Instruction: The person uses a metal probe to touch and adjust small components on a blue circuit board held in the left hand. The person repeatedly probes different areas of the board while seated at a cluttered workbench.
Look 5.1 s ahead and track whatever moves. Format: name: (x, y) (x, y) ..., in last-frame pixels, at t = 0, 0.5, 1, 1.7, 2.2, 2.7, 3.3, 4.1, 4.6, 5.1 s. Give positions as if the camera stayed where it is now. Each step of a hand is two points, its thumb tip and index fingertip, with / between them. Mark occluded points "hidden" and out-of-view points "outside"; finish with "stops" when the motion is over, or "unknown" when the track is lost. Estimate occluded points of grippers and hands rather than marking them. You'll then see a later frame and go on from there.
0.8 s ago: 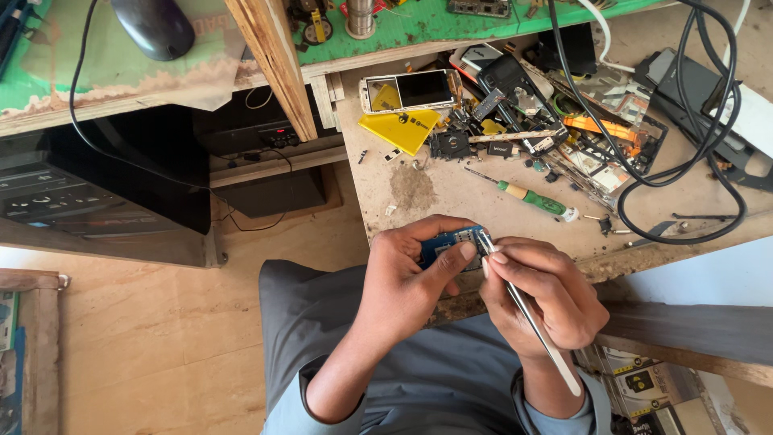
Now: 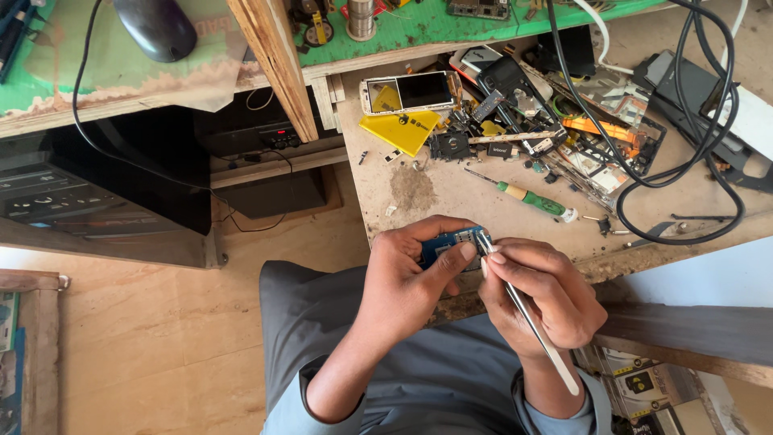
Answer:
metal tweezers: (528, 314) (527, 314) (532, 319) (527, 322) (526, 319) (530, 319) (526, 320) (507, 319) (567, 296) (586, 285)
right hand: (484, 252)/(498, 254) (483, 253)/(495, 254) (482, 260)/(498, 263) (476, 265)/(490, 267) (473, 266)/(489, 264) (475, 270)/(491, 260) (474, 278)/(492, 269) (460, 282)/(475, 284) (522, 261)/(531, 257) (537, 251)/(548, 249)

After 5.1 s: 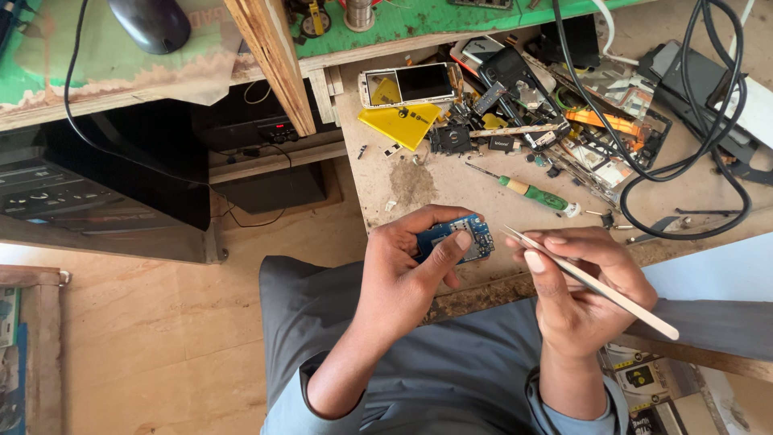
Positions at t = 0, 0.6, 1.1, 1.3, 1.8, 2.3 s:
metal tweezers: (589, 282) (572, 292) (578, 296) (573, 297) (610, 288) (606, 285)
left hand: (470, 235)/(476, 222) (466, 233)/(474, 218) (458, 240)/(475, 220) (456, 240)/(474, 219) (459, 239)/(475, 220) (448, 230)/(457, 233)
right hand: (539, 247)/(550, 245) (515, 251)/(527, 243) (523, 250)/(533, 243) (521, 251)/(531, 247) (558, 254)/(566, 246) (559, 257)/(563, 250)

